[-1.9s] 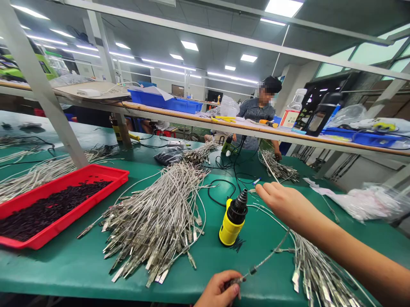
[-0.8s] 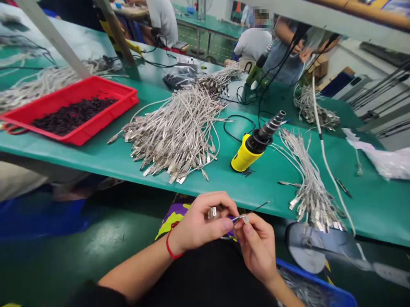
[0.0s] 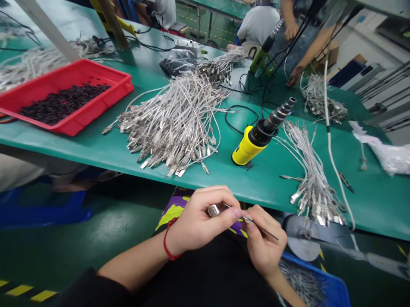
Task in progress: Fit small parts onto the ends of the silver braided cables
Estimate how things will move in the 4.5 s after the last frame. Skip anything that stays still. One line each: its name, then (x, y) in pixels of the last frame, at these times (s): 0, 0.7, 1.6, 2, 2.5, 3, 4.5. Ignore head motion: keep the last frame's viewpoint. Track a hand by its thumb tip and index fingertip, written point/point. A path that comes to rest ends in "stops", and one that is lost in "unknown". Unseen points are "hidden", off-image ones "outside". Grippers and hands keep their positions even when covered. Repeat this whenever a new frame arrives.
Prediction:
silver braided cable: (242, 221) (240, 230) (232, 223) (229, 225) (226, 226) (226, 229) (99, 152)
left hand: (241, 215)/(240, 220) (238, 237)/(250, 228) (237, 220)/(241, 218) (237, 219)/(236, 204) (234, 208)/(229, 200) (232, 206)/(229, 202) (68, 153)/(84, 151)
right hand: (245, 224)/(242, 216) (243, 226)/(235, 223) (237, 219)/(230, 216) (237, 212)/(230, 226) (235, 212)/(228, 223) (236, 214)/(228, 226) (179, 87)/(161, 105)

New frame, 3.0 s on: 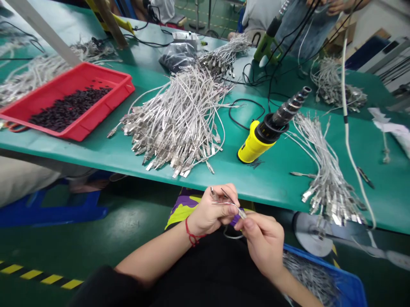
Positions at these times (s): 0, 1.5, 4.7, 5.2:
silver braided cable: (234, 237) (97, 162) hidden hidden
silver braided cable: hidden hidden (223, 203) (269, 199)
left hand: (240, 213)/(236, 207) (67, 163)/(84, 160) (241, 215)/(233, 209) (271, 201)/(269, 206)
right hand: (244, 220)/(236, 232) (175, 85)/(158, 106) (205, 223)/(207, 228) (274, 167)/(268, 163)

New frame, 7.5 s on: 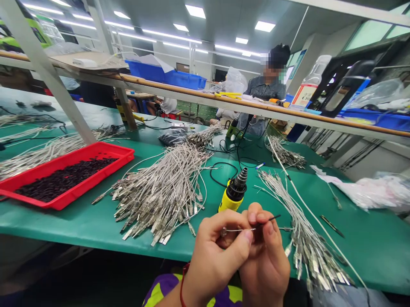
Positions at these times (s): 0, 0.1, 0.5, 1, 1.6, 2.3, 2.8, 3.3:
silver braided cable: (225, 232) (225, 231) (226, 232) (225, 231) (226, 231) (237, 221) (237, 220) (237, 217)
thin black heat-shrink tube: (270, 220) (270, 220) (270, 222) (268, 221) (263, 221) (253, 220) (254, 220) (250, 222)
left hand: (253, 232)/(251, 238) (252, 231)/(251, 237) (252, 230)/(252, 237) (253, 230)/(252, 235) (251, 227)/(250, 236) (230, 221)/(233, 224) stops
right hand: (267, 224)/(259, 225) (267, 225)/(260, 225) (269, 226)/(261, 227) (266, 226)/(260, 225) (260, 225)/(254, 220) (248, 224)/(244, 221) (244, 220)/(242, 224) (237, 221)/(239, 222)

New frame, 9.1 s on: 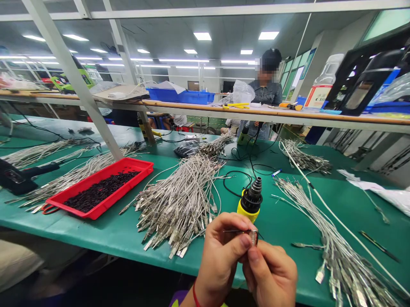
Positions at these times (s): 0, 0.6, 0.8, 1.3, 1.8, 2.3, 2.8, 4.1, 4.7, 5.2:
silver braided cable: (254, 241) (253, 242) (253, 242) (256, 278) (267, 256) (266, 249) stops
thin black heat-shrink tube: (234, 231) (235, 226) (235, 226) (264, 216) hidden hidden hidden hidden hidden hidden
left hand: (253, 242)/(245, 232) (251, 241)/(246, 227) (251, 241)/(246, 227) (247, 236)/(256, 231) (259, 264)/(275, 294) (266, 288)/(266, 294) (268, 286)/(266, 292) stops
right hand: (247, 248)/(245, 280) (246, 249)/(244, 283) (246, 249)/(246, 285) (268, 233)/(256, 246) (278, 208)/(269, 219) (267, 189)/(259, 200) (263, 186)/(256, 198) (263, 186)/(257, 200) stops

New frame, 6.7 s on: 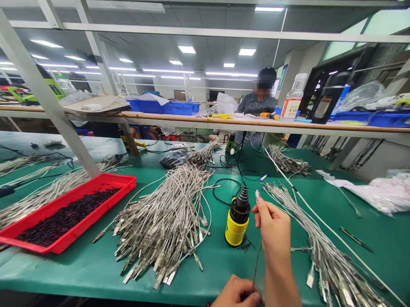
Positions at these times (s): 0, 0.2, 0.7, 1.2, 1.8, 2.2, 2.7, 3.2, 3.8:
silver braided cable: (258, 258) (258, 259) (259, 259) (261, 259) (268, 252) (271, 301) (252, 301) outside (248, 295)
thin black heat-shrink tube: hidden hidden hidden hidden hidden hidden (238, 264) (236, 274) (238, 266)
left hand: (264, 300)/outside (264, 301)/outside (264, 297)/outside (263, 298)/outside (260, 292)/(258, 280) (256, 269)/(262, 255) (250, 297)/(255, 301) outside (228, 302)/(256, 294)
right hand: (258, 199)/(254, 213) (259, 199)/(255, 214) (262, 200)/(257, 214) (260, 202)/(255, 210) (276, 204)/(269, 209) (268, 259)/(263, 255) outside outside (256, 302)/outside

